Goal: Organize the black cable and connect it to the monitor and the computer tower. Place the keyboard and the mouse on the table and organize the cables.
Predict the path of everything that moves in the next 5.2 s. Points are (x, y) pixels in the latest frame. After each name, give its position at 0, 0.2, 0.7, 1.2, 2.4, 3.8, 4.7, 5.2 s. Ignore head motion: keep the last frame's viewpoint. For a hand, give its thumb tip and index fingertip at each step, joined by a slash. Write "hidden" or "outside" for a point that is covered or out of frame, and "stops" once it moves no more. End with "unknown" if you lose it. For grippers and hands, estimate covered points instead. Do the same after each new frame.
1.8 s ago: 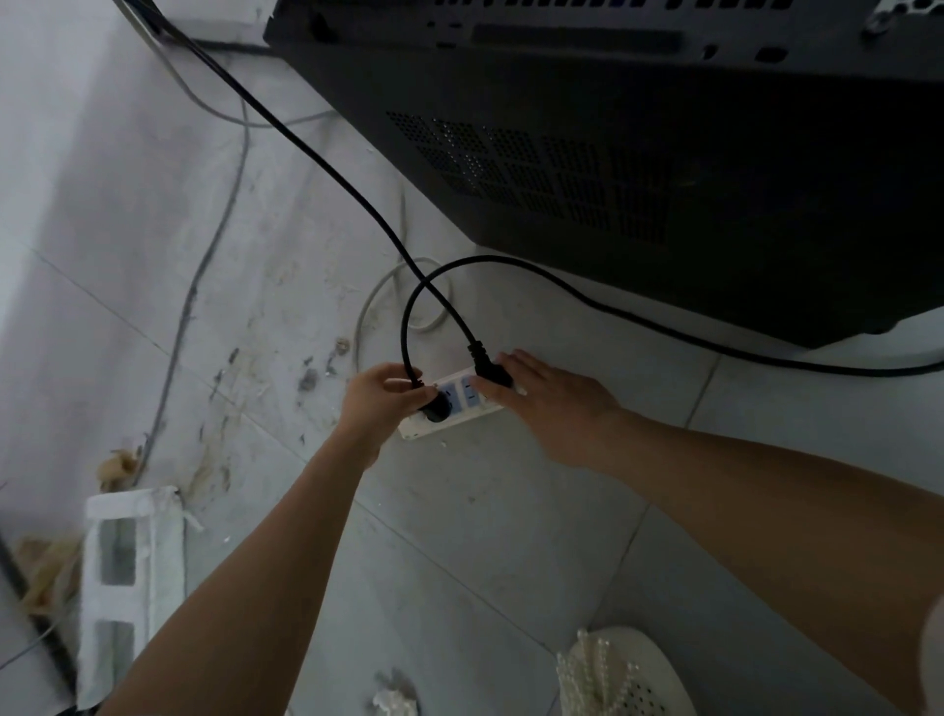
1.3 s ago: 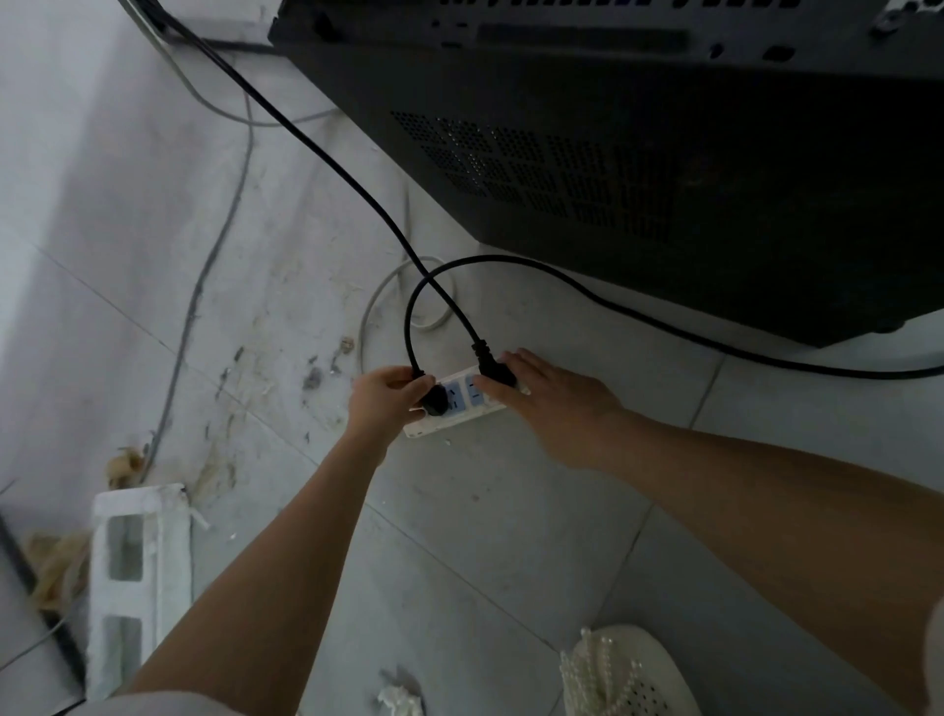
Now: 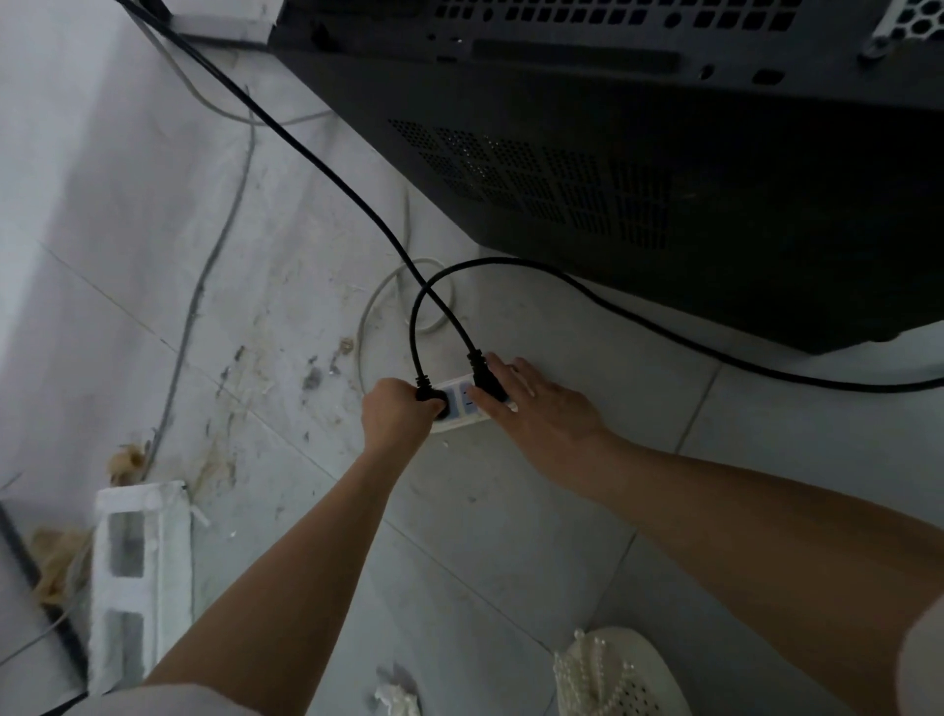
left hand: (438, 397)/(425, 416) (442, 396)/(428, 414) (440, 398)/(428, 409) (448, 424)/(415, 419) unknown
right hand: (519, 416)/(470, 371) (503, 411)/(467, 369) (511, 411)/(469, 367) (647, 491)/(626, 462) unknown

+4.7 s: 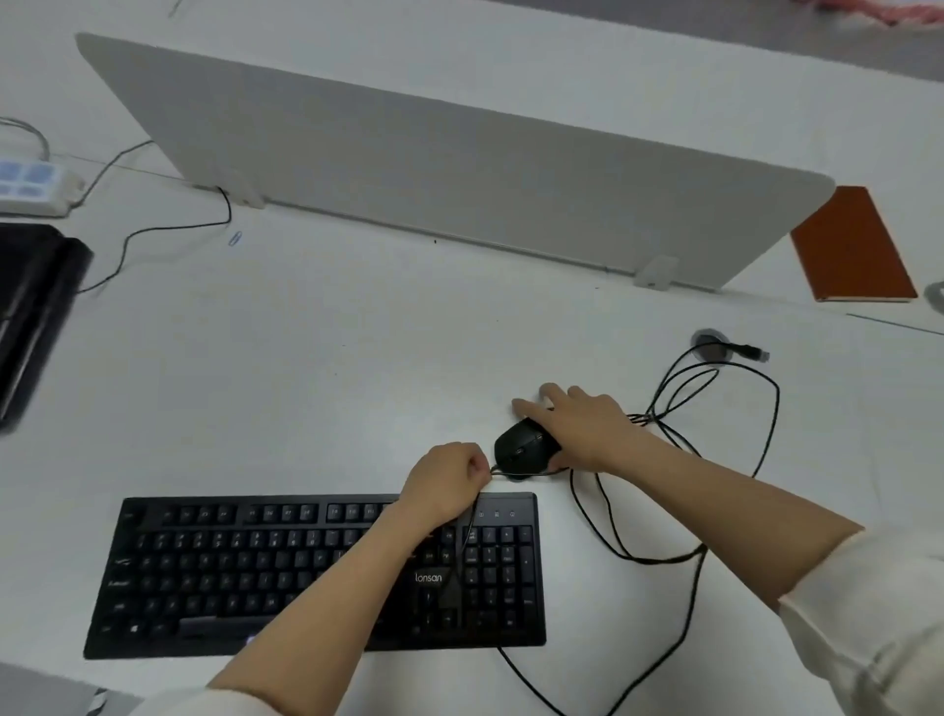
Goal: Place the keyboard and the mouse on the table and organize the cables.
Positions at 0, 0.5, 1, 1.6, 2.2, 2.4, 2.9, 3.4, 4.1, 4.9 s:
black keyboard: (317, 573) (317, 573) (317, 573) (317, 573) (317, 573) (317, 573) (322, 569) (414, 590) outside outside
black wired mouse: (531, 446) (609, 345) (832, 539) (703, 673) (514, 476) (488, 539) (466, 545) (611, 651) outside outside
thin black keyboard and mouse cables: (671, 443) (649, 448) (666, 456) (661, 498) (503, 361) (476, 370) (468, 375) (503, 408) (771, 667) outside
left hand: (483, 468)/(487, 470) (486, 420)/(480, 415) (549, 557)/(525, 492) (514, 651)/(505, 638) (280, 387)/(299, 358) (275, 422)/(297, 423) (179, 514)/(115, 527) (272, 472)/(240, 474) outside outside
right hand: (545, 456)/(519, 401) (569, 362)/(603, 333) (770, 488)/(761, 492) (669, 614)/(667, 617) (485, 465)/(530, 448) (456, 529)/(513, 521) (446, 539)/(517, 506) (576, 610)/(654, 606) outside outside

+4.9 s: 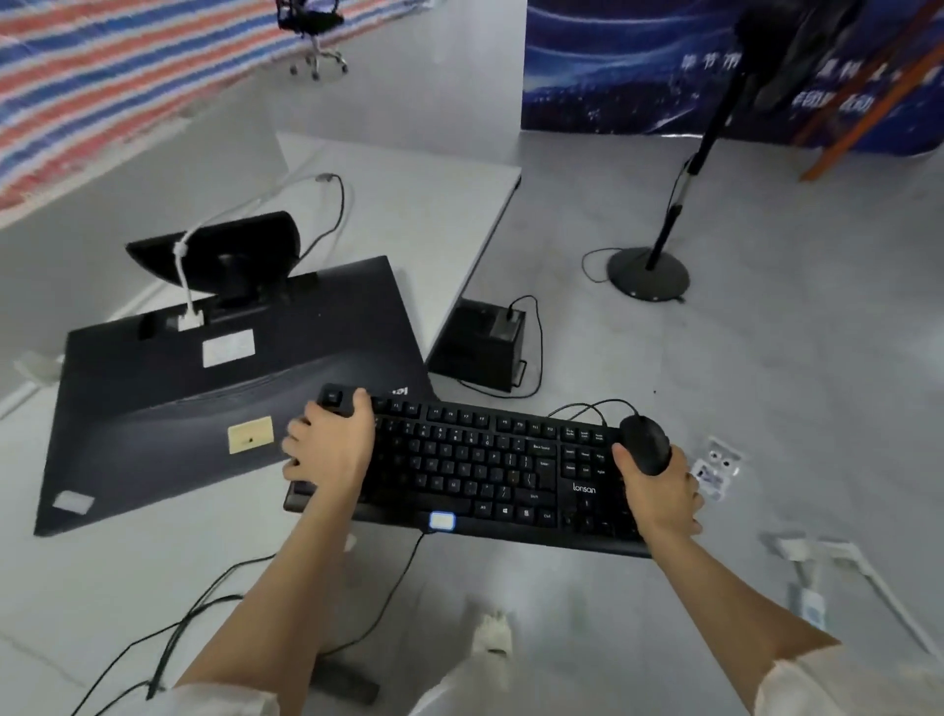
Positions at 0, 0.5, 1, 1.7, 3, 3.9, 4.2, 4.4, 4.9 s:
black keyboard: (478, 472) (532, 289) (567, 161) (504, 140) (432, 211) (432, 207) stops
black wired mouse: (645, 444) (647, 266) (646, 126) (547, 96) (446, 154) (445, 110) (444, 130) (424, 133) (431, 153)
thin black keyboard and mouse cables: (192, 620) (519, 406) (648, 208) (554, 174) (444, 138) (436, 132) (432, 153) (436, 143) (425, 139)
left hand: (358, 395)/(315, 410) (430, 245)/(390, 265) (471, 147)/(444, 178) (426, 154)/(417, 183) (469, 208)/(439, 205) (438, 169)/(416, 169) (425, 168)/(419, 174) (427, 163)/(427, 168) (416, 163)/(415, 168)
right hand: (615, 446)/(662, 449) (627, 263)/(661, 270) (631, 129)/(657, 132) (537, 101)/(554, 104) (440, 163)/(445, 164) (439, 121)/(447, 117) (437, 135)/(439, 133) (420, 140)/(416, 138) (423, 154)/(425, 156)

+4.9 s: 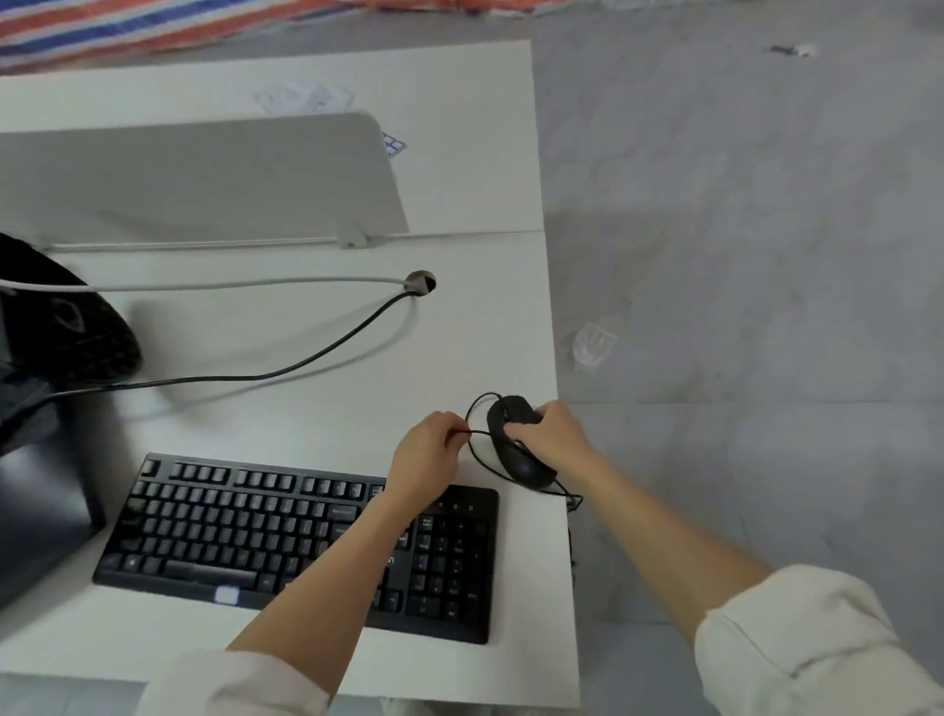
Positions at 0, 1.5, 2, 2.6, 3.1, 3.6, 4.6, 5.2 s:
black keyboard: (302, 545) (292, 539) (291, 526) (280, 527) stops
black wired mouse: (521, 441) (609, 496) (529, 537) (505, 547) (507, 558) stops
thin black keyboard and mouse cables: (479, 435) (557, 470) (557, 470) (557, 470) (589, 491) (624, 430) (726, 345) (684, 349)
left hand: (462, 428)/(465, 427) (498, 534)/(487, 469) (464, 485)/(457, 448) (483, 483)/(463, 436) (527, 466)/(525, 417) (493, 477)/(513, 426) (652, 412)/(647, 365) (502, 357)/(506, 321)
right hand: (506, 427)/(519, 427) (579, 506)/(622, 504) (500, 552)/(564, 508) (519, 524)/(527, 500) (595, 496)/(580, 489) (620, 411)/(617, 400) (677, 320)/(660, 316) (733, 299)/(720, 302)

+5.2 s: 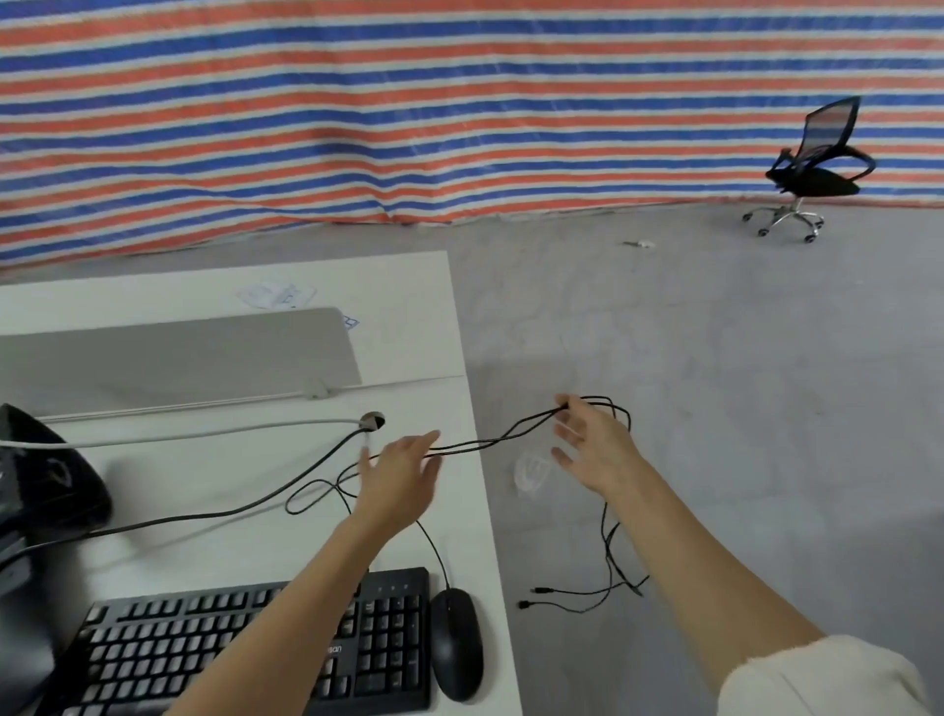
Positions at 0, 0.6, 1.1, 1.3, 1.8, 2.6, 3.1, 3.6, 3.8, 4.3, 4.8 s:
thin black keyboard and mouse cables: (524, 424) (473, 412) (451, 423) (450, 445) (471, 497) (466, 456) (476, 519) (447, 479) (461, 494) (445, 488) (467, 483)
left hand: (433, 453)/(435, 431) (361, 437)/(378, 426) (379, 422)/(385, 450) (377, 447)/(387, 462) (442, 462)/(446, 492) (357, 425)/(376, 441) (449, 445)/(447, 458) (385, 448)/(383, 471) (430, 443)/(431, 460) (419, 454)/(414, 478) (437, 428)/(441, 447)
right hand: (560, 400)/(550, 401) (562, 395)/(546, 392) (542, 422)/(542, 406) (545, 418)/(529, 416) (539, 466)/(534, 489) (629, 487)/(606, 479) (513, 486)/(501, 511) (653, 512)/(634, 497) (588, 491)/(598, 470) (507, 434)/(491, 451) (578, 471)/(587, 450)

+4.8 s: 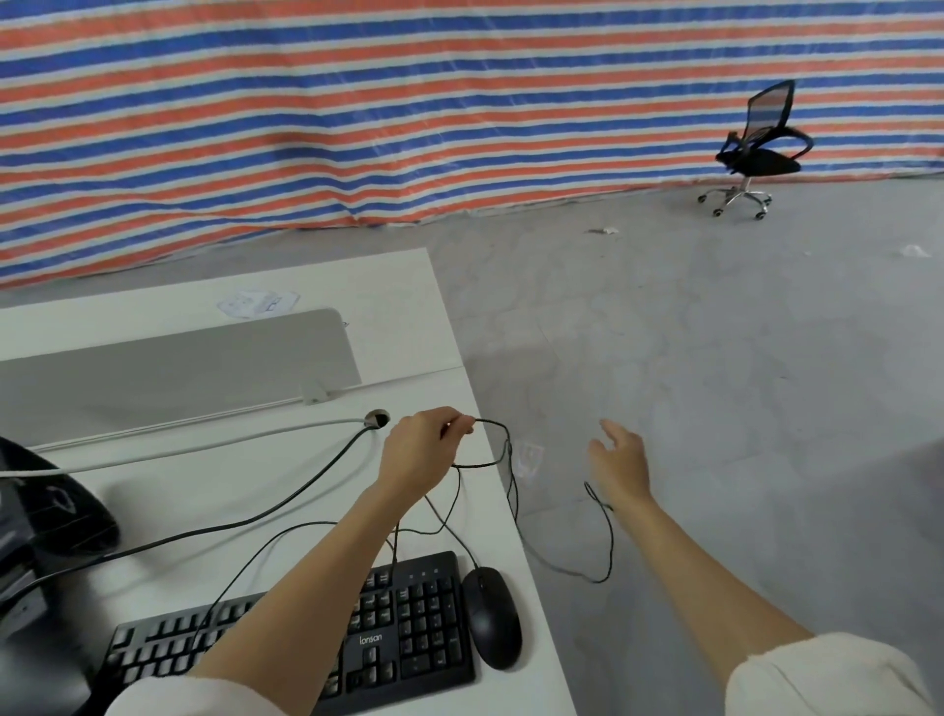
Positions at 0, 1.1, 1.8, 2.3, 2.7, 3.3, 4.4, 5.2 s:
thin black keyboard and mouse cables: (506, 455) (525, 437) (556, 426) (512, 407) (456, 324) (251, 71) (240, 144) (260, 204)
left hand: (462, 411)/(466, 429) (530, 473)/(511, 398) (522, 422)/(504, 454) (410, 376)/(429, 407) (354, 338)/(381, 347) (208, 181)/(234, 190) (202, 214)/(222, 232) (222, 262)/(226, 295)
right hand: (594, 441)/(599, 421) (540, 417)/(539, 402) (590, 422)/(588, 414) (609, 448)/(600, 473) (566, 387)/(556, 383) (367, 157)/(354, 182) (332, 191)/(314, 199) (345, 247)/(334, 259)

